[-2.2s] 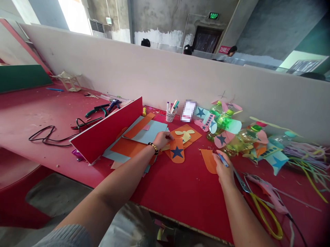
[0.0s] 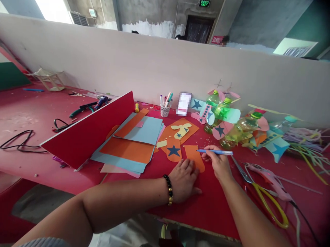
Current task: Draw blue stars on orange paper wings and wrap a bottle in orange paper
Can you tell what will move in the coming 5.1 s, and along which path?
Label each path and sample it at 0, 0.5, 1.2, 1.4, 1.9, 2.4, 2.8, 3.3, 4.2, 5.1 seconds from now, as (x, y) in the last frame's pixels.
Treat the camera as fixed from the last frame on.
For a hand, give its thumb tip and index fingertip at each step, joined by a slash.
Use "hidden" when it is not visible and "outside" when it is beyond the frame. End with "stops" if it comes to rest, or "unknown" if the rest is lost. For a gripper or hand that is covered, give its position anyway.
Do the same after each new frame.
blue marker pen: (216, 152) (213, 156) (213, 156) (212, 155) (213, 155) (212, 155) (211, 155) (211, 156) (212, 160) (211, 162)
right hand: (207, 149)/(205, 150) (204, 152)/(205, 153) (204, 153)/(204, 156) (203, 153)/(204, 155) (204, 153)/(204, 155) (204, 153)/(204, 155) (202, 153)/(203, 155) (203, 153)/(203, 156) (202, 158)/(204, 162) (202, 161)/(203, 165)

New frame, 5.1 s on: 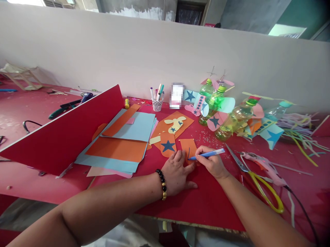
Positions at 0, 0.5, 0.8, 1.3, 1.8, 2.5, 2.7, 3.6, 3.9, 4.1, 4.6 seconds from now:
blue marker pen: (207, 155) (208, 149) (207, 148) (207, 149) (210, 151) (216, 152) (216, 151) (202, 152) (202, 152) (202, 152) (205, 152)
right hand: (197, 154)/(199, 158) (199, 147)/(199, 149) (197, 147)/(198, 149) (198, 147)/(199, 150) (201, 150)/(203, 153) (206, 153)/(209, 157) (207, 153)/(209, 157) (192, 151)/(193, 152) (192, 151)/(192, 153) (192, 151)/(193, 153) (194, 151)/(195, 153)

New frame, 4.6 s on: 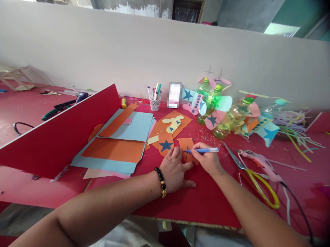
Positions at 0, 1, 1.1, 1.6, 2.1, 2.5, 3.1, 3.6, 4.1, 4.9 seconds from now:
blue marker pen: (203, 151) (210, 150) (206, 151) (201, 151) (207, 151) (212, 151) (215, 152) (209, 155) (206, 156) (213, 148)
right hand: (192, 150)/(194, 152) (200, 148)/(200, 151) (196, 150)/(196, 152) (191, 151)/(191, 153) (196, 152)/(198, 155) (202, 153)/(204, 156) (203, 152)/(205, 156) (197, 155)/(198, 158) (196, 158)/(197, 160) (203, 148)/(204, 151)

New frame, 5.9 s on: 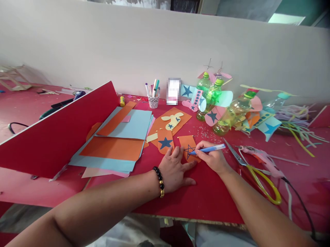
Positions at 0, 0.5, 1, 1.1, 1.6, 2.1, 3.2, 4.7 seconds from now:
blue marker pen: (207, 150) (206, 152) (219, 144) (218, 144) (217, 145) (214, 145) (207, 145) (206, 145)
left hand: (198, 183)/(196, 161) (198, 184)/(196, 161) (198, 183)/(197, 161) (198, 182)/(197, 161) (198, 183)/(197, 162) (197, 187)/(196, 165) (194, 177)/(194, 158) (194, 177)/(195, 158)
right hand: (196, 151)/(197, 153) (195, 154)/(196, 156) (207, 143)/(207, 146) (206, 143)/(207, 146) (206, 144)/(206, 147) (203, 144)/(203, 145) (198, 144)/(198, 145) (197, 144)/(196, 145)

